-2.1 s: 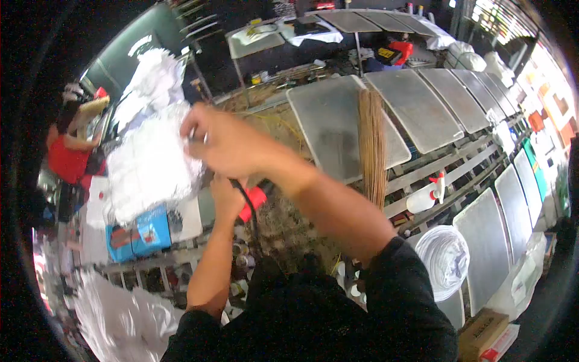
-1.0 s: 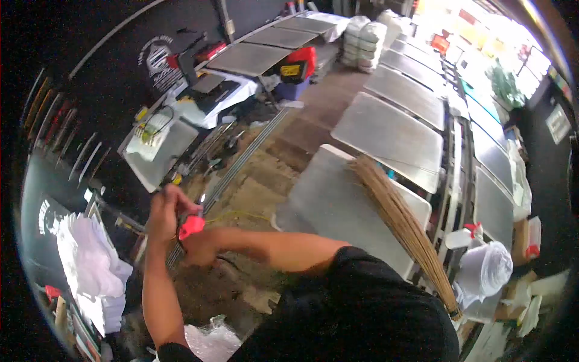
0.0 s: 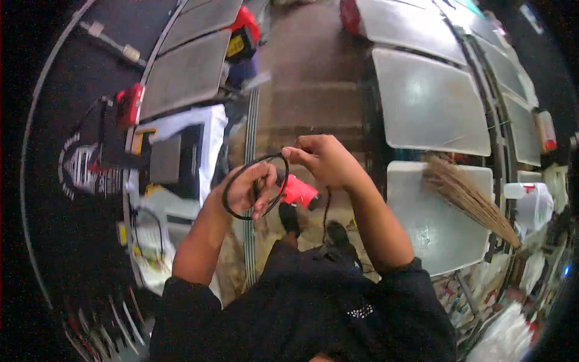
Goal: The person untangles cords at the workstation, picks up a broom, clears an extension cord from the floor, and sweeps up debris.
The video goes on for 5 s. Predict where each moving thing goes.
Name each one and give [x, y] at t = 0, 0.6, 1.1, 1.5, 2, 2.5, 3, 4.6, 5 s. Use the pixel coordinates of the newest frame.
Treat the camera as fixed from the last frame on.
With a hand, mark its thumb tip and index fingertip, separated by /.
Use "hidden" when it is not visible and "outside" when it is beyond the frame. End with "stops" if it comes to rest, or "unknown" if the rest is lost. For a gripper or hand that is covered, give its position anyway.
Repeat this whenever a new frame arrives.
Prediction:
red heat gun with black cord: [298, 191] [217, 83] outside outside outside outside outside outside outside
left hand: [258, 159]/[268, 184] outside outside outside outside outside outside outside outside
right hand: [286, 153]/[301, 159] [268, 109]/[275, 125] outside outside outside outside outside outside outside

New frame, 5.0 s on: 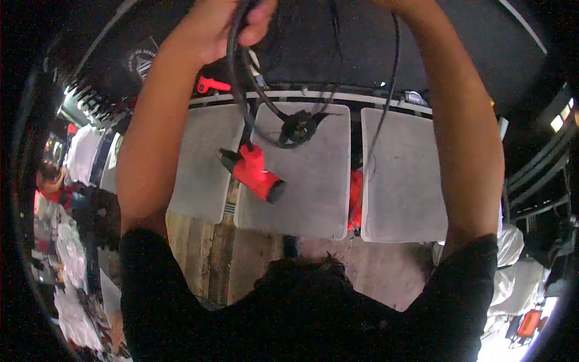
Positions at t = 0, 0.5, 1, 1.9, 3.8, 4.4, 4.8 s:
red heat gun with black cord: [255, 174] [301, 108] [307, 69] [399, 60] hidden hidden hidden
left hand: outside outside outside [394, 17]/[388, 18] [127, 276]/[125, 258] [113, 285]/[110, 291] [132, 342]/[134, 347]
right hand: outside outside/[384, 5] [392, 153]/[390, 146] [387, 93]/[391, 86] [141, 284]/[134, 268] [96, 263]/[103, 273] [97, 257]/[99, 260]

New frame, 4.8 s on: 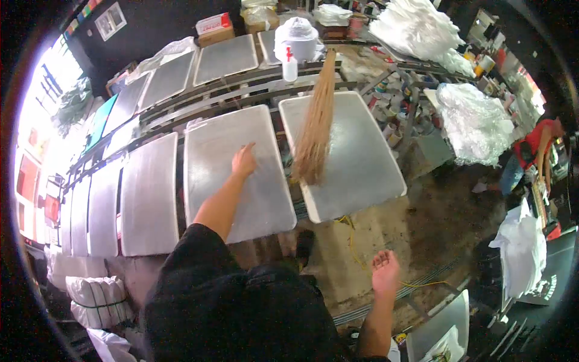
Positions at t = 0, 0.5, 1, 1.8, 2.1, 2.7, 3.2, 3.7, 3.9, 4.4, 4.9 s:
brown stick broom: [318, 121] [318, 121] [318, 121] [318, 121] [318, 121] [318, 121] [318, 121] [318, 121] [318, 121] [319, 102] [323, 101]
left hand: [255, 153]/[252, 143] [260, 148]/[261, 147] [249, 175]/[242, 163] [219, 174]/[210, 169] [228, 168]/[226, 170] [211, 114]/[200, 113] [347, 33]/[342, 33] [330, 55]/[326, 57] stops
right hand: [394, 253]/[388, 252] [412, 177]/[410, 177] [410, 138]/[408, 139] [392, 128]/[391, 129] [384, 118]/[384, 120] [402, 105]/[400, 106] [426, 100]/[424, 101] [413, 81]/[412, 82] [393, 60]/[392, 62] [346, 46]/[344, 45] [336, 46]/[328, 46]

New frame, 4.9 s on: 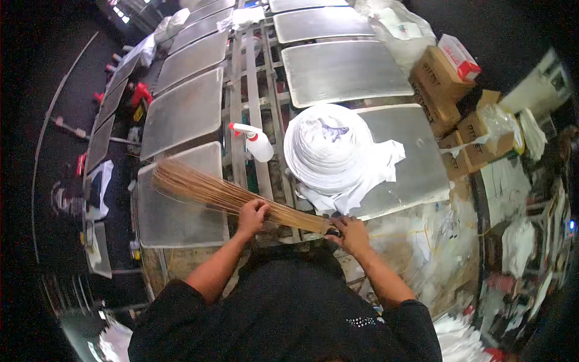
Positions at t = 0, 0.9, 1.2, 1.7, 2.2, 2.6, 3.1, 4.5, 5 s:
brown stick broom: [246, 203] [247, 201] [246, 201] [239, 208] [432, 113] [478, 179] [447, 225] [406, 90] [449, 119]
left hand: [268, 203]/[266, 202] [273, 208]/[271, 209] [270, 217]/[258, 200] [251, 222]/[261, 208] [428, 204]/[436, 195] [411, 178]/[409, 178] [499, 128]/[496, 128] [482, 193]/[482, 196] [477, 154]/[478, 157]
right hand: [328, 236]/[333, 219] [328, 233]/[331, 216] [326, 234]/[330, 213] [315, 234]/[315, 217] [451, 206]/[463, 187] [475, 247]/[480, 241] [466, 255]/[466, 256] [424, 87]/[422, 87] [468, 102]/[461, 103]

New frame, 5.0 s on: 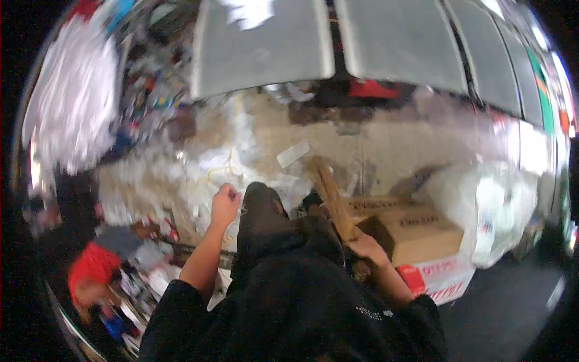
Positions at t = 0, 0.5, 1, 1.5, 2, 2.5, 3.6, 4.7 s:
brown stick broom: [335, 206] [241, 126] [224, 161] [188, 87] [185, 141] [176, 120] [211, 111] [195, 130]
yellow extension cord: [226, 166] [226, 166] [226, 166] [226, 166] [226, 166] [226, 166] [226, 166] [186, 202]
left hand: [237, 194]/[231, 193] [201, 218]/[201, 216] [203, 228]/[203, 229] [198, 222]/[202, 226] [231, 232]/[235, 234] [292, 232]/[296, 236] [243, 203]/[250, 205] [184, 213]/[185, 213]
right hand: [344, 240]/[350, 227] [255, 150]/[260, 143] [240, 170]/[245, 168] [194, 93]/[199, 97] [189, 128]/[196, 129] [178, 107]/[185, 104] [222, 121]/[228, 110] [207, 136]/[208, 124]

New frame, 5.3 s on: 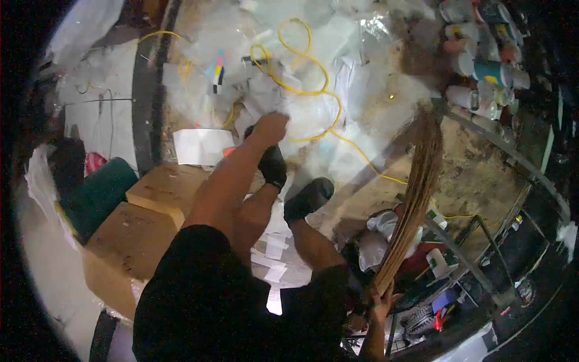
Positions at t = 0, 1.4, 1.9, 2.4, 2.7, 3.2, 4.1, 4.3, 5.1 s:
brown stick broom: [413, 208] [455, 315] [481, 358] outside hidden outside [477, 237] [479, 133] [434, 46]
yellow extension cord: [321, 95] hidden hidden hidden hidden hidden [394, 5] [342, 17] [342, 17]
right hand: [375, 289]/[390, 276] [424, 342]/[427, 328] outside outside unknown

